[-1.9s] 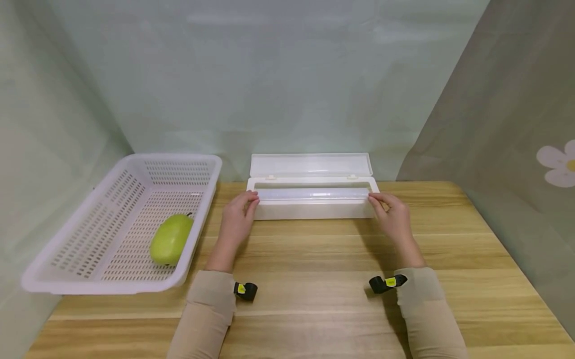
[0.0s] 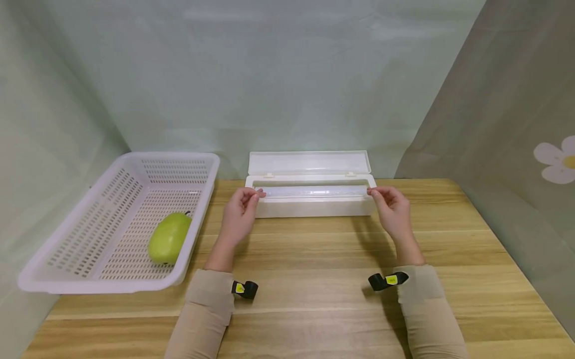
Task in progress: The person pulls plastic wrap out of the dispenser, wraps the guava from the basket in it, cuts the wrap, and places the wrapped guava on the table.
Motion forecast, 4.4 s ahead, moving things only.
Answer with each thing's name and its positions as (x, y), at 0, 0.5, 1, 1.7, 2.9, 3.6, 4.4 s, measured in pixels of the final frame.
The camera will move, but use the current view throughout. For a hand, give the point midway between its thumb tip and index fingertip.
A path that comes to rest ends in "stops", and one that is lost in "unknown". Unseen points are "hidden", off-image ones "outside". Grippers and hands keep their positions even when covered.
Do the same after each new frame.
clear plastic wrap: (314, 192) (314, 194) (314, 193) (315, 194) (316, 200) (317, 204) (317, 206)
left hand: (248, 196) (247, 196) (247, 195) (247, 195) (249, 197) (249, 205) (249, 211)
right hand: (363, 192) (364, 191) (366, 190) (366, 190) (364, 195) (364, 202) (367, 207)

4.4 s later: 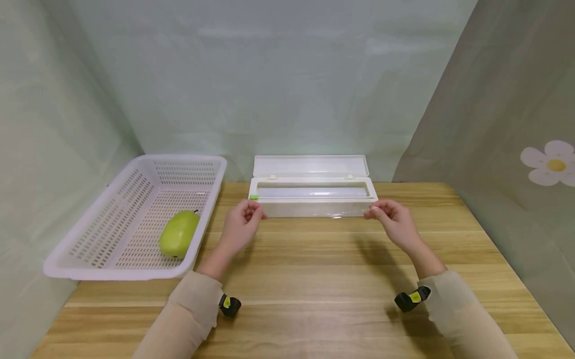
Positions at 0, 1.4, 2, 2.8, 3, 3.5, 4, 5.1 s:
clear plastic wrap: (315, 207) (315, 214) (315, 216) (315, 216) (315, 217) (315, 219) (314, 222) (313, 225)
left hand: (252, 211) (254, 223) (254, 227) (252, 228) (252, 229) (251, 233) (251, 238) (251, 243)
right hand: (362, 209) (361, 221) (361, 223) (364, 222) (364, 224) (363, 229) (361, 234) (357, 242)

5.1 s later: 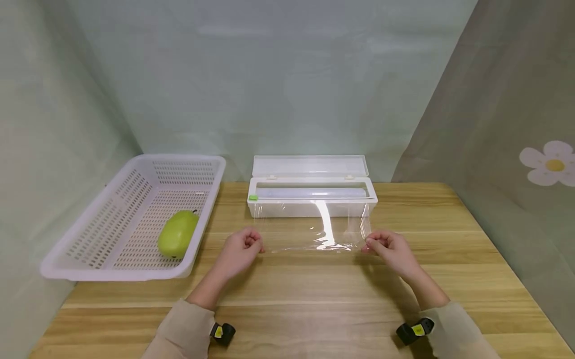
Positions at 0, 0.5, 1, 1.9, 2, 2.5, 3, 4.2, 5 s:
clear plastic wrap: (313, 225) (312, 227) (312, 228) (312, 230) (312, 231) (312, 233) (313, 233) (312, 237) (313, 239)
left hand: (251, 243) (251, 245) (250, 248) (249, 250) (249, 250) (250, 253) (251, 255) (250, 262) (252, 269)
right hand: (357, 242) (356, 245) (356, 249) (356, 254) (356, 255) (355, 260) (355, 262) (355, 267) (356, 271)

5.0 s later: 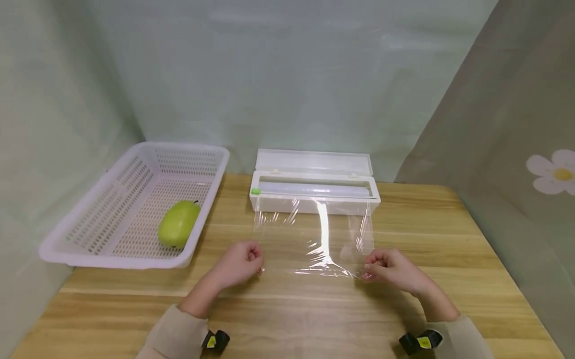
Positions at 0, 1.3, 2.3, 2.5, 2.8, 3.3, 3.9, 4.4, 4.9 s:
left hand: (251, 264) (250, 273) (251, 281) stops
right hand: (356, 271) (353, 279) (356, 285) (356, 285) (356, 280) (365, 263) (364, 269) (358, 272) (363, 276)

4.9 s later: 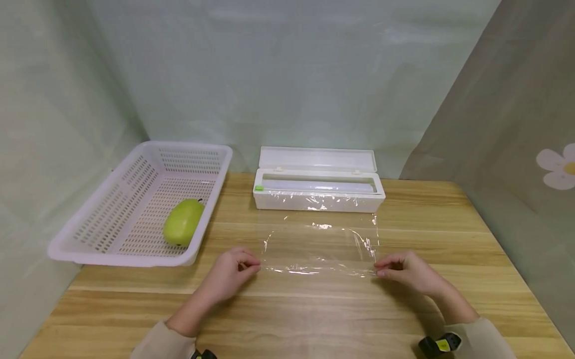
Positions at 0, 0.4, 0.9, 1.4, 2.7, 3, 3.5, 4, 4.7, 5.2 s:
left hand: (250, 269) (247, 271) (245, 279) (247, 274) (220, 227) (208, 217) (189, 210) (179, 209) (172, 213) (173, 217)

